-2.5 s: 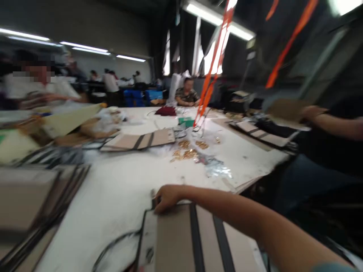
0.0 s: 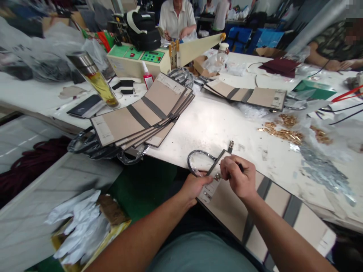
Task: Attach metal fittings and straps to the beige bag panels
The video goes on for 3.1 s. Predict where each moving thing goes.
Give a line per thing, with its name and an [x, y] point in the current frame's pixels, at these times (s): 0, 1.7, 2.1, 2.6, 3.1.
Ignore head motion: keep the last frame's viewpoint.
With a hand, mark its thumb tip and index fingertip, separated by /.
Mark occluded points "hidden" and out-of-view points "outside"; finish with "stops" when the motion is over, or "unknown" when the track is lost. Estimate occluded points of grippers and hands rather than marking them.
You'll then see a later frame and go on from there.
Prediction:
beige bag panel with black stripes: [267, 215] [224, 173] [267, 214] [267, 203] [269, 201]
wooden-handled hand tool: [237, 167] hidden [252, 176] [248, 187] [246, 184]
left hand: [217, 179]/[216, 174] [218, 172]/[223, 159] [223, 165]/[230, 156] [221, 165]/[228, 155] [218, 160]/[227, 153]

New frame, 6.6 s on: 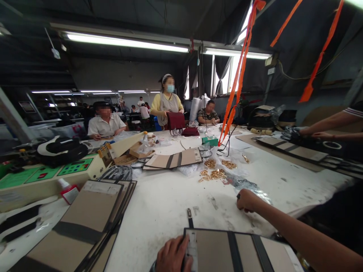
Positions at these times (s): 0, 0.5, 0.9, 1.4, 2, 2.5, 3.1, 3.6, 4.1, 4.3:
beige bag panel with black stripes: [244, 253] outside outside outside outside outside outside outside outside outside
wooden-handled hand tool: [239, 196] [241, 198] [244, 201] [249, 200] [222, 255] [221, 253] [204, 235] [205, 232] [213, 229] [206, 225]
small silver metal plate: hidden hidden [240, 204] [246, 207] [197, 240] [197, 242] [195, 240] [196, 240] [197, 239] [198, 243]
left hand: [184, 257]/[188, 238] [188, 256]/[191, 238] [189, 256]/[191, 237] [190, 259]/[192, 238] [193, 261]/[192, 239] [193, 262]/[192, 239] [190, 245]/[187, 231] [195, 242]/[190, 247] stops
right hand: [241, 208]/[240, 208] [241, 208]/[242, 208] [247, 209]/[236, 203] [248, 208]/[250, 209] [198, 240]/[202, 246] [200, 243]/[203, 247] [200, 242]/[201, 243] [201, 241]/[202, 242] [202, 204]/[211, 217] [203, 201]/[211, 216]

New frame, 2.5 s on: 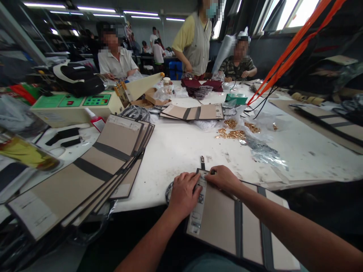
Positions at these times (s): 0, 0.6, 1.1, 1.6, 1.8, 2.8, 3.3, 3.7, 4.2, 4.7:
beige bag panel with black stripes: [250, 225] [250, 221] [250, 222] [250, 225] [249, 220] [249, 224] [249, 226] [249, 225] [251, 225] [249, 217]
wooden-handled hand tool: [225, 187] [213, 173] [213, 172] [227, 171] [222, 167] [209, 164] [200, 157] [202, 161] [208, 166] [214, 161]
left hand: [200, 187]/[201, 174] [199, 177]/[197, 168] [204, 177]/[199, 178] stops
right hand: [207, 178]/[210, 181] [208, 177]/[209, 178] [208, 177]/[209, 177] [222, 150]/[227, 162] [225, 147]/[228, 161] [203, 148]/[210, 162] [190, 156]/[198, 167] [193, 156]/[201, 168] [205, 152]/[212, 166] [210, 152]/[215, 167]

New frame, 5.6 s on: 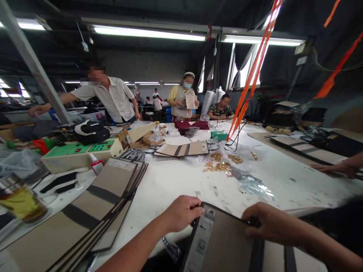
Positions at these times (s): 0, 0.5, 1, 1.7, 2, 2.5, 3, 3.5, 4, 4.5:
beige bag panel with black stripes: [264, 249] [274, 216] [217, 172] [189, 150] stops
beige bag panel with black stripes: [91, 204] [91, 204] [91, 204] [91, 204] [91, 204] [91, 204] [91, 204] [88, 209] [79, 213] [136, 226]
wooden-handled hand tool: [254, 222] [297, 189] [231, 174] [197, 167] [199, 175] [187, 212] [186, 206] [185, 201] [185, 196] [197, 224]
small silver metal plate: [209, 215] [232, 164] hidden hidden hidden hidden hidden hidden hidden hidden
left hand: [204, 213]/[193, 217] [171, 190]/[173, 187] [166, 217]/[167, 211] [168, 218]/[167, 208] [170, 219]/[168, 212] [146, 218]/[149, 218] [111, 227]/[114, 225] [130, 184]/[121, 174] [115, 179]/[116, 173] [168, 237]/[181, 217]
right hand: [248, 232]/[243, 226] [281, 206]/[279, 195] unknown

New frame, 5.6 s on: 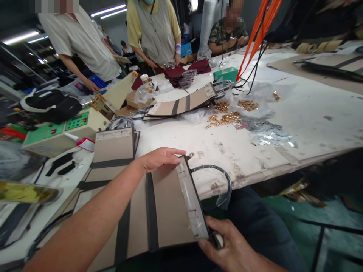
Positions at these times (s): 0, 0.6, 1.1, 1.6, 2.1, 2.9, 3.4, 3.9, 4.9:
beige bag panel with black stripes: [139, 215] [146, 226] [147, 227] [147, 226] [148, 211] [147, 220] [148, 215] [146, 215] [148, 219]
wooden-handled hand tool: [216, 238] [231, 252] [208, 193] [205, 192] [201, 189] [241, 161] [274, 141] [271, 139] [195, 169]
small silver metal plate: hidden hidden hidden hidden hidden hidden hidden [260, 142] [191, 177]
left hand: [182, 163]/[188, 155] [199, 175]/[200, 164] [195, 175]/[194, 168] [191, 195]/[191, 178] [190, 189]/[191, 175] [191, 192]/[191, 176] [191, 190]/[190, 174] [191, 191]/[190, 175] [191, 195]/[188, 177]
right hand: [201, 246]/[197, 242] [215, 256]/[207, 242] [204, 194]/[199, 181] [200, 189]/[197, 176] [199, 190]/[195, 176] [232, 164]/[231, 162] [266, 143]/[267, 142] [266, 143]/[267, 146] [195, 177]/[193, 179]

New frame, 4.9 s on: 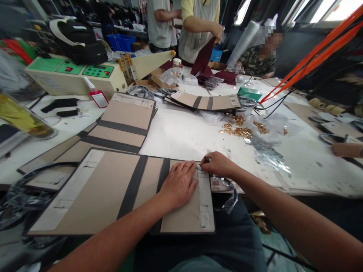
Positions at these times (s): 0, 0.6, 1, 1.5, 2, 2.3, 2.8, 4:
beige bag panel with black stripes: [146, 189] [148, 185] [150, 180] [151, 181] [149, 184] [148, 185] [148, 189] [149, 191]
wooden-handled hand tool: [207, 160] [226, 152] [254, 138] [253, 137] [259, 138] [264, 138] [251, 165] [212, 191]
small silver metal plate: hidden hidden hidden hidden hidden [254, 140] [232, 158] [203, 190]
right hand: [205, 167]/[202, 168] [218, 156]/[218, 156] [249, 141]/[248, 137] [250, 140]/[248, 140] [253, 141]/[254, 142] [255, 139]/[259, 142] [234, 161]/[235, 159] [204, 193]/[203, 190]

